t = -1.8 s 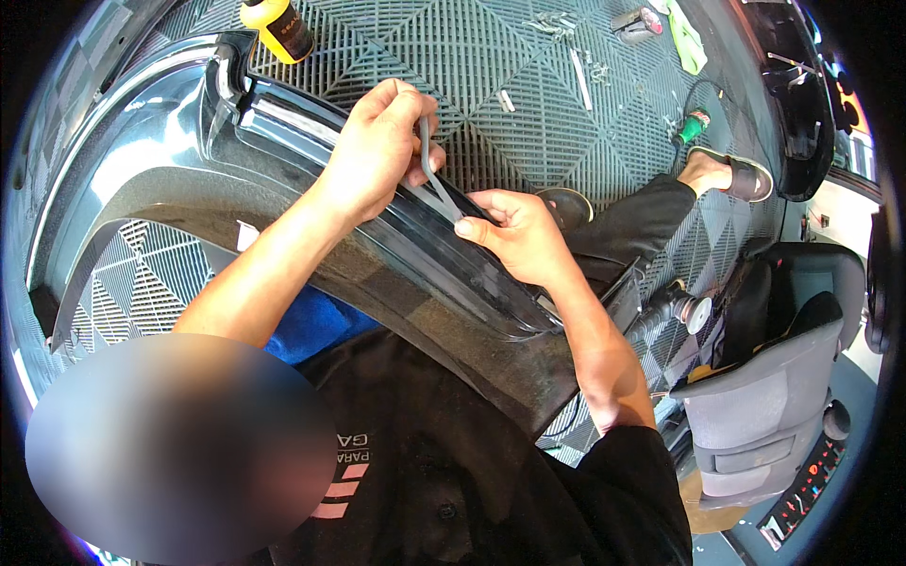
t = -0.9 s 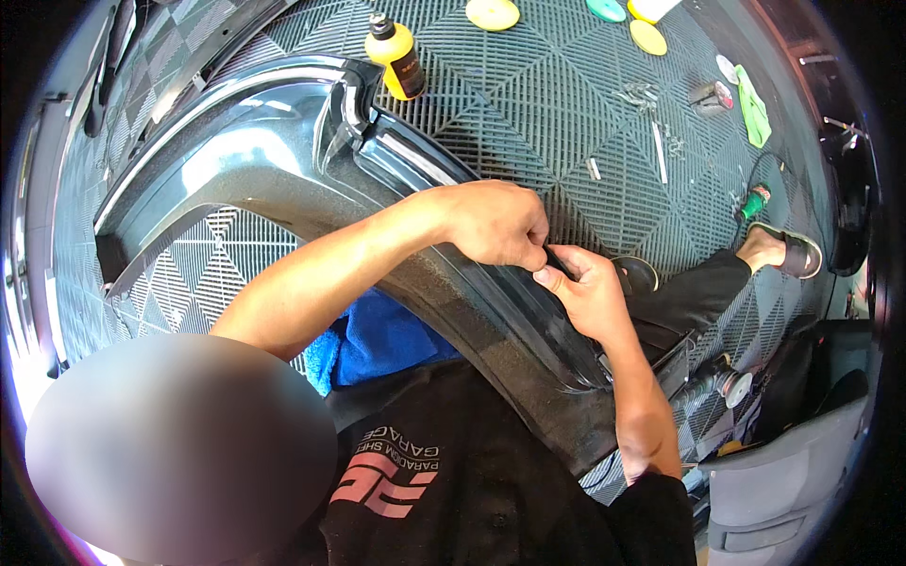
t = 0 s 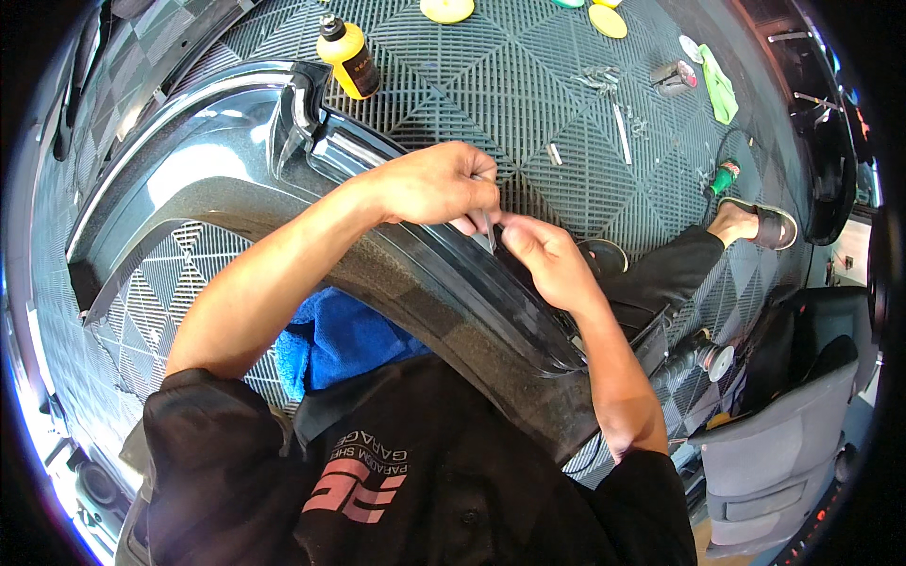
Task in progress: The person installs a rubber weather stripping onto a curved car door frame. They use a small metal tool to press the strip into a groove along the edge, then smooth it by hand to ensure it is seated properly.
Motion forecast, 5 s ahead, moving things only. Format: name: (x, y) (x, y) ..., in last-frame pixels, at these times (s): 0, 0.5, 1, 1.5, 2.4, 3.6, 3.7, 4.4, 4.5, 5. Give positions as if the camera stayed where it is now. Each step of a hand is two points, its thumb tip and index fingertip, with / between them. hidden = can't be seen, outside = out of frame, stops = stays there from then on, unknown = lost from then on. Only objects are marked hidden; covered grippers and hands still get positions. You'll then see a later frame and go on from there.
glossy black curved car body panel: (389, 248) (378, 251) (333, 195) (377, 253) (374, 245) (358, 241) (357, 239) (366, 248) (367, 246) (364, 227)
long gray adhesive strip: (488, 231) (469, 212) (476, 240) (471, 230) (461, 212) (429, 181) (428, 186) (446, 206) (444, 207) (433, 195)
left hand: (497, 199)/(476, 207) (499, 161)/(476, 175) (480, 254)/(449, 233) (471, 232)/(442, 228) (461, 189)/(423, 198) (448, 129)/(403, 142) (443, 135)/(395, 145) (436, 212)/(409, 211) (435, 209)/(411, 212) (420, 181)/(398, 198)
right hand: (494, 236)/(491, 225) (474, 233)/(506, 250) (519, 207)/(490, 214) (468, 232)/(477, 214) (470, 221)/(469, 199) (450, 203)/(466, 207) (458, 201)/(465, 201) (465, 220)/(457, 175) (461, 217)/(454, 174) (441, 201)/(446, 170)

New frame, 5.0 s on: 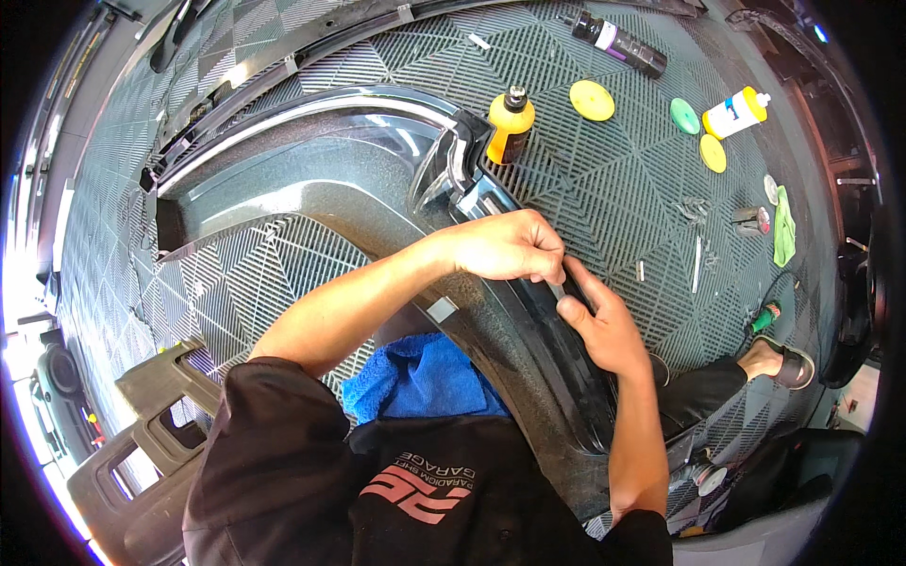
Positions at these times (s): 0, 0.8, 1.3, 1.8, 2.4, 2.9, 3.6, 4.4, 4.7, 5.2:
glossy black curved car body panel: (481, 290) (477, 287) (479, 297) (409, 224) (412, 215) (464, 277) (454, 280) (460, 283) (454, 277) (462, 288)
long gray adhesive strip: (556, 289) (544, 273) (540, 265) (536, 268) (537, 284) (535, 262) (520, 253) (525, 247) (503, 236) (521, 252)
left hand: (557, 278)/(534, 285) (540, 252)/(519, 257) (552, 246)/(502, 234) (546, 259)/(518, 227) (530, 293)/(507, 282) (527, 270)/(499, 270) (517, 244)/(478, 230) (514, 245)/(493, 252) (494, 219)/(467, 226) (516, 265)/(492, 260)
right hand: (559, 295)/(565, 266) (547, 289)/(548, 254) (588, 261)/(559, 251) (546, 291)/(551, 250) (538, 290)/(545, 248) (536, 279)/(541, 237) (524, 271)/(532, 238) (520, 258)/(536, 233) (533, 280)/(533, 231) (529, 269)/(533, 226)

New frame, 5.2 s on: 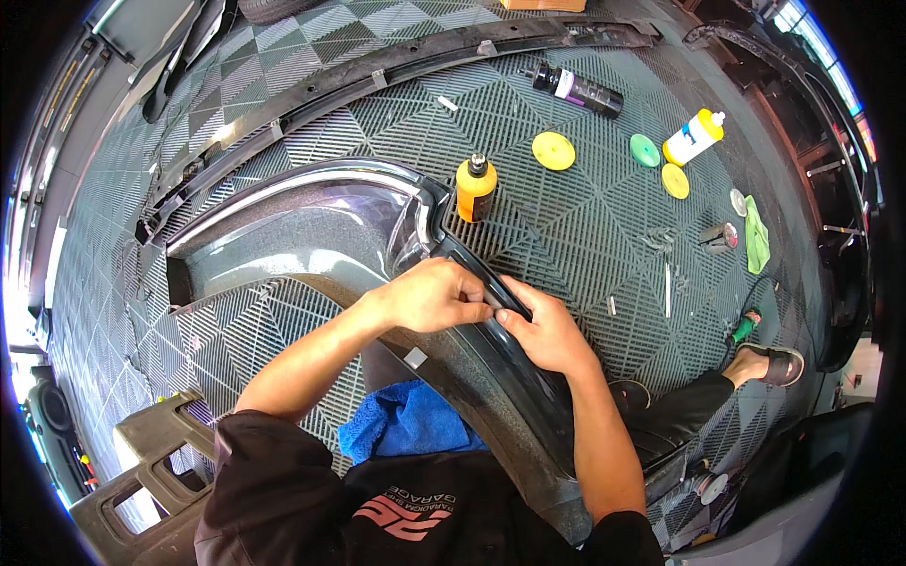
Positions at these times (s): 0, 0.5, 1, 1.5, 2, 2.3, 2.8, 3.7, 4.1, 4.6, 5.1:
glossy black curved car body panel: (442, 340) (433, 328) (429, 322) (444, 333) (436, 316) (431, 313) (422, 312) (417, 304) stops
long gray adhesive strip: (491, 304) (477, 288) (473, 285) (455, 276) (455, 266) (446, 259) (437, 248) (434, 245) (436, 239) (426, 239) (435, 236)
left hand: (487, 316)/(466, 313) (474, 300)/(457, 308) (464, 285)/(446, 295) (474, 293)/(432, 279) (444, 255)/(410, 251) (432, 236)/(402, 246) (418, 212)/(394, 228) (411, 206)/(397, 217) (408, 198)/(395, 212) (400, 194)/(391, 208) (429, 222)/(397, 218)
right hand: (500, 318)/(502, 279) (485, 300)/(500, 282) (481, 294)/(493, 281) (491, 314)/(486, 260) (487, 296)/(481, 265) (479, 281)/(484, 281) (471, 288)/(470, 270) (474, 276)/(469, 271) (463, 270)/(486, 275) (458, 275)/(468, 261) (469, 259)/(474, 246)

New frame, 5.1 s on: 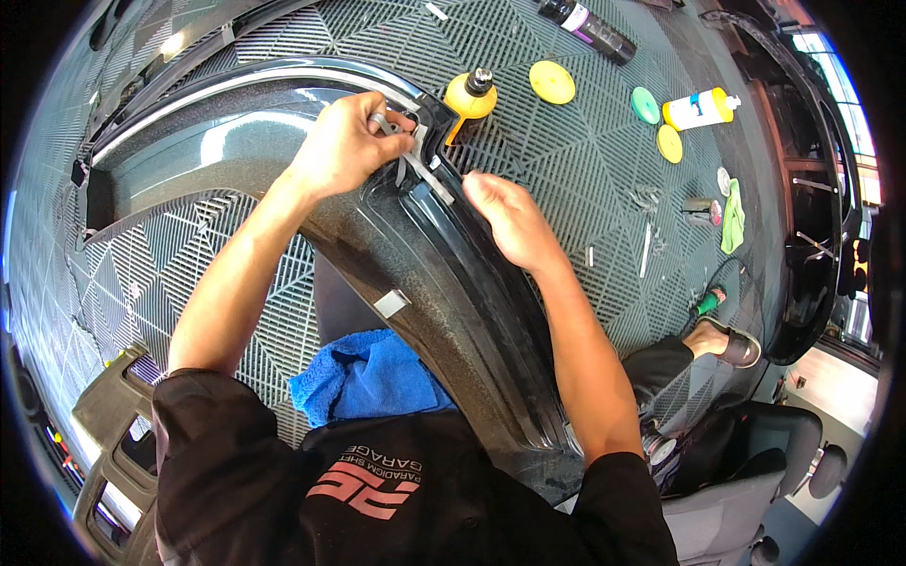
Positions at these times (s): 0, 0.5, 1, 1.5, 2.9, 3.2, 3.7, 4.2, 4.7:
glossy black curved car body panel: (396, 243) (392, 243) (392, 243) (389, 243) (421, 280) (439, 343) (493, 392) (488, 395) (484, 396)
long gray adhesive strip: (415, 160) (407, 148) (411, 149) (392, 133) hidden hidden hidden hidden hidden
left hand: (408, 142)/(369, 134) (401, 113)/(366, 116) (400, 113)/(370, 117) (385, 91)/(380, 99) (418, 188)/(438, 127) (427, 193)/(450, 137) (540, 392)/(553, 357) (536, 391)/(547, 352) (534, 390)/(547, 350)
right hand: (454, 192)/(456, 175) (430, 179)/(453, 186) (427, 192)/(439, 182) (423, 154)/(447, 110) (677, 243)/(685, 234) (650, 383)/(658, 368) (602, 434)/(624, 404) (573, 451)/(579, 424) (570, 445)/(576, 422)

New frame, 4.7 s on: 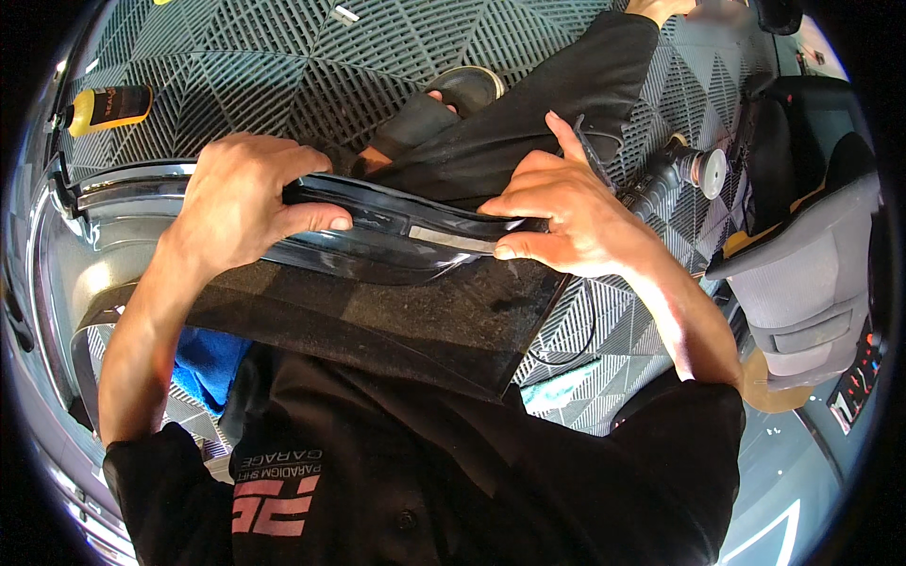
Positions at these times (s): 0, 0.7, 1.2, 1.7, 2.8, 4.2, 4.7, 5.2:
glossy black curved car body panel: (311, 280) (308, 275) (308, 268) (304, 268) (298, 272) (285, 267) stops
short gray adhesive strip: (452, 241) (452, 241) (430, 236) (437, 238) (415, 233) (422, 218) (417, 223) (408, 226)
left hand: (334, 231)/(314, 168) (337, 233)/(318, 173) (338, 229)/(319, 169) (336, 228)/(321, 170) (344, 224)/(324, 169) (347, 223)/(325, 170) stops
right hand: (505, 256)/(489, 212) (494, 271)/(486, 213) (461, 250)/(487, 214) (473, 259)/(491, 216) (433, 240)/(481, 216) (421, 236)/(464, 213) (433, 247)/(430, 205) (408, 221)/(441, 201)

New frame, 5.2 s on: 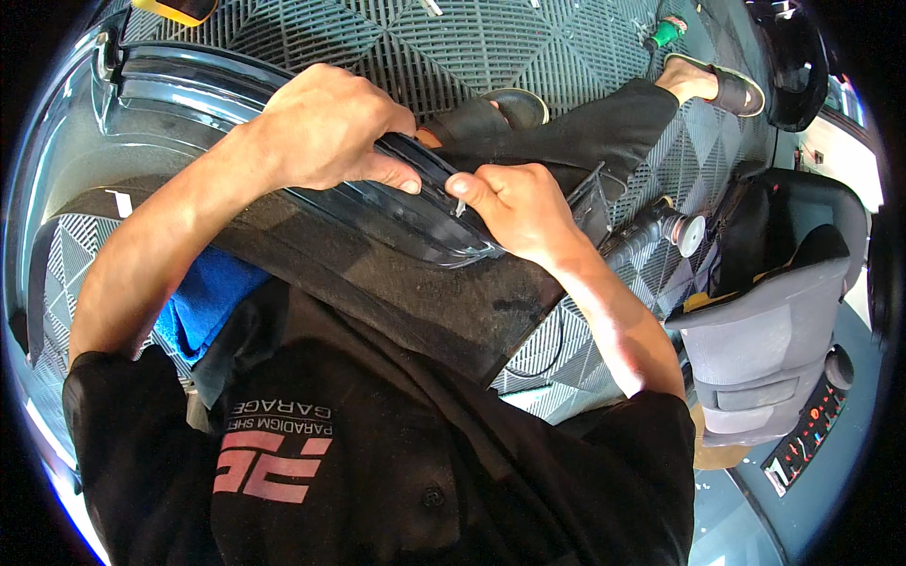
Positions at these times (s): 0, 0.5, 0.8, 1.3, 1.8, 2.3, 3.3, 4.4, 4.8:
glossy black curved car body panel: (297, 215) (296, 214) (298, 212) (207, 158) (186, 149) (162, 140) (197, 153) (178, 159) (179, 158)
short gray adhesive strip: (460, 207) (471, 193) (461, 176) (533, 39) hidden hidden hidden hidden hidden
left hand: (403, 188)/(387, 140) (406, 190)/(392, 137) (408, 192)/(396, 137) (413, 197)/(399, 145) (414, 193)/(425, 140) (414, 189)/(415, 158) (93, 115)/(75, 111) (106, 106)/(87, 105) (107, 106)/(88, 103)
right hand: (445, 206)/(472, 198) (452, 222)/(459, 207) (445, 196)/(463, 189) (525, 49)/(521, 24) outside (220, 77)/(259, 70) (255, 71)/(283, 25) (190, 56)/(239, 54) (195, 67)/(261, 42)

